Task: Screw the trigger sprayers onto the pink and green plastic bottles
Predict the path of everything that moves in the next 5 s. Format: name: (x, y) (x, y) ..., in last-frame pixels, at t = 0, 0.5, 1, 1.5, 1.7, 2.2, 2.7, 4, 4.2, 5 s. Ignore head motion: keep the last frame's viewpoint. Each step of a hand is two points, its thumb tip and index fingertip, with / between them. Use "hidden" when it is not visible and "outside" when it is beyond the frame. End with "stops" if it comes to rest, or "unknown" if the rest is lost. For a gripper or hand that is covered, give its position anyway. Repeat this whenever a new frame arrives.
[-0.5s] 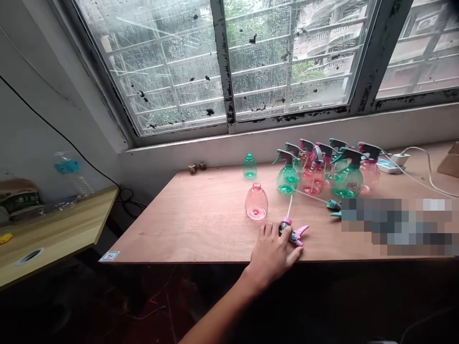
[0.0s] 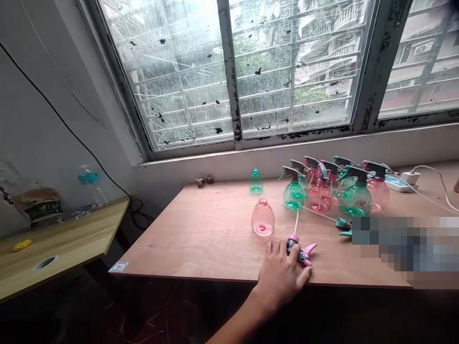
pink plastic bottle: (263, 219) (263, 219) (263, 219) (265, 219) (260, 228) (253, 231) (264, 240) (274, 245) stops
pink and grey trigger sprayer: (301, 252) (305, 240) (310, 226) (336, 226) (340, 226) (332, 226) (314, 230) (322, 244) (322, 244) (321, 249)

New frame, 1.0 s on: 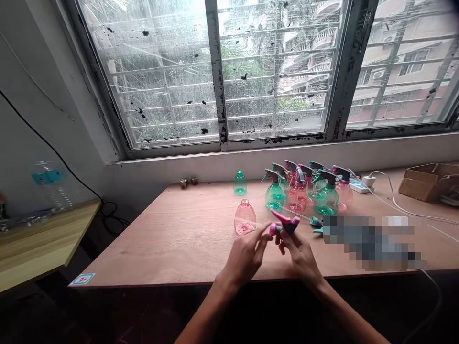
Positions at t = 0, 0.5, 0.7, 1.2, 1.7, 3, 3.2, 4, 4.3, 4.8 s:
pink plastic bottle: (245, 219) (246, 221) (241, 230) (234, 233) (245, 242) (254, 246) stops
pink and grey trigger sprayer: (286, 226) (309, 225) (312, 225) (305, 225) (290, 230) (297, 243) (297, 243) (296, 248) (299, 245) (299, 244)
left hand: (268, 237)/(273, 226) (255, 237)/(240, 217) (245, 245)/(230, 220) (225, 236)/(221, 223) (233, 245)/(231, 228) (247, 271)/(234, 226) (247, 266)/(237, 228) (245, 263)/(236, 227) (247, 271)/(234, 226) (247, 269)/(233, 225)
right hand: (282, 234)/(275, 226) (301, 227)/(298, 226) (301, 228)/(299, 229) (300, 227)/(296, 228) (283, 236)/(280, 233) (278, 249)/(280, 249) (278, 250)/(279, 247) (276, 256)/(276, 248) (278, 252)/(278, 247) (279, 250)/(281, 247)

